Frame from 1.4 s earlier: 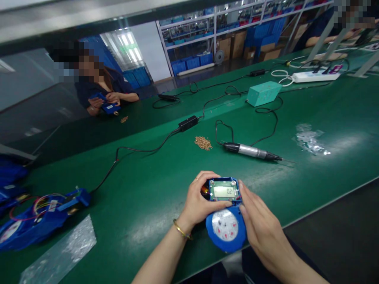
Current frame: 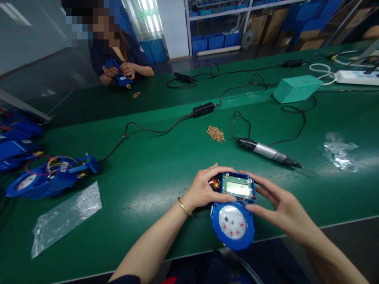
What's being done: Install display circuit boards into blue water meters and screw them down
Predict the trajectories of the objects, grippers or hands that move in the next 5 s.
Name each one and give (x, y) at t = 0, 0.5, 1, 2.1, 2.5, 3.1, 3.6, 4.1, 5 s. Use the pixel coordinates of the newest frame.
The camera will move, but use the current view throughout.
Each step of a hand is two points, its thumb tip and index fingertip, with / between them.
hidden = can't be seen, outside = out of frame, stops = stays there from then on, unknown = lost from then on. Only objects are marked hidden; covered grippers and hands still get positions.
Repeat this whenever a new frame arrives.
blue water meter: (232, 208) (232, 209) (233, 207) (234, 208) (234, 208) (232, 210) (230, 204) (227, 192) (228, 207)
left hand: (240, 205)/(237, 173) (238, 203)/(235, 173) (239, 202)/(235, 173) (240, 203)/(235, 174) (241, 204)/(236, 174) (240, 207)/(236, 175) (234, 207)/(235, 178) (230, 209)/(233, 180) (232, 208)/(236, 179)
right hand: (247, 205)/(244, 175) (240, 205)/(239, 171) (240, 197)/(240, 175) (255, 192)/(247, 174) (260, 207)/(253, 197) (254, 199)/(256, 177) (259, 176)/(249, 166) (218, 141)/(221, 143) (224, 145)/(227, 147)

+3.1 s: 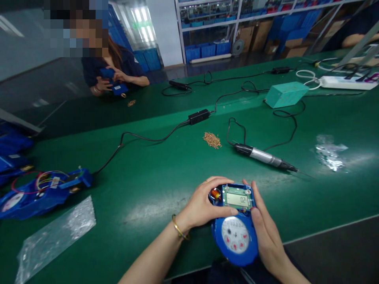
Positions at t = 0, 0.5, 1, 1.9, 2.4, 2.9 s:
blue water meter: (233, 221) (230, 215) (226, 202) (229, 218) (229, 218) (232, 220)
small brass screw: hidden hidden (217, 149) (223, 153) (229, 152) (223, 182)
left hand: (241, 218)/(235, 184) (235, 219)/(234, 187) (231, 221)/(231, 188) (233, 220)/(235, 188) stops
right hand: (254, 208)/(254, 184) (257, 184)/(247, 173) (215, 148)/(218, 150) (221, 152)/(224, 153) (228, 151)/(232, 152) (221, 185)/(230, 186)

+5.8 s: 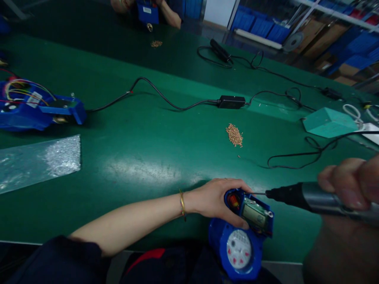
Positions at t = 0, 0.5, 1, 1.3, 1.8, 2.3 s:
blue water meter: (240, 233) (240, 233) (239, 229) (239, 228) (237, 225) (237, 225)
electric screwdriver: hidden hidden (346, 162) (325, 153) (316, 163) (324, 168)
left hand: (247, 230)/(254, 200) (248, 230)/(254, 200) (246, 234)/(252, 197) (251, 234)/(254, 196) (229, 172)/(225, 163) (225, 158)/(225, 156)

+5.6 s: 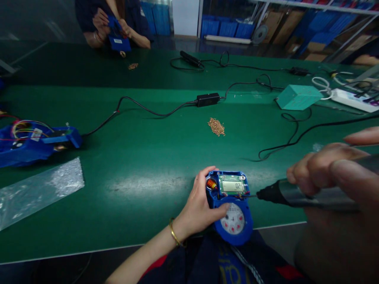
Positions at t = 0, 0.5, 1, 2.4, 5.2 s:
blue water meter: (231, 205) (232, 205) (231, 206) (230, 206) (152, 90)
electric screwdriver: hidden hidden (305, 138) (277, 173) (277, 173)
left hand: (227, 207)/(215, 170) (228, 207)/(216, 170) (233, 217)/(202, 176) (231, 211)/(214, 187) outside

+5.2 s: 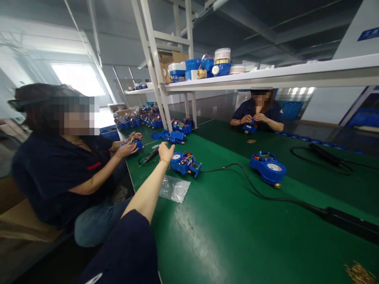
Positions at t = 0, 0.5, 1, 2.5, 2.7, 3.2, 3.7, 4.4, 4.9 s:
blue water meter with loose wires: (184, 164) (187, 171) (237, 216) outside outside hidden hidden hidden hidden
display circuit board in blue holder: hidden (201, 181) (267, 235) outside outside outside outside outside outside
left hand: (180, 143)/(177, 141) (189, 161)/(189, 158) (238, 203)/(234, 191) outside outside outside outside outside outside

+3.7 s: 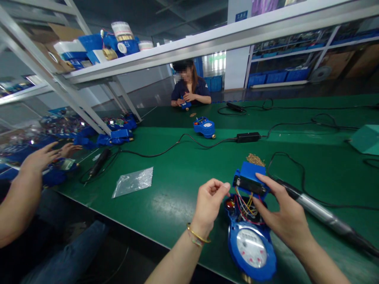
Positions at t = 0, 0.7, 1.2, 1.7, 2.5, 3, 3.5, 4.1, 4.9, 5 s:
display circuit board in blue holder: (251, 180) (253, 180) (253, 179) (254, 180) (258, 182) (259, 183) (259, 184) stops
left hand: (232, 183)/(227, 190) (237, 192)/(231, 189) (236, 191)/(235, 193) (238, 189)/(236, 192) (245, 191)/(238, 192) (247, 191)/(238, 193) (250, 195)/(242, 199) (246, 195)/(238, 196) (252, 201)/(242, 201) (252, 201)/(241, 201)
right hand: (256, 193)/(259, 173) (255, 193)/(261, 177) (253, 193)/(261, 178) (255, 194)/(263, 180) (258, 196)/(269, 185) (258, 196)/(270, 182) (260, 198)/(270, 182) (261, 198)/(270, 182) (261, 201)/(271, 183) (260, 201)/(270, 184)

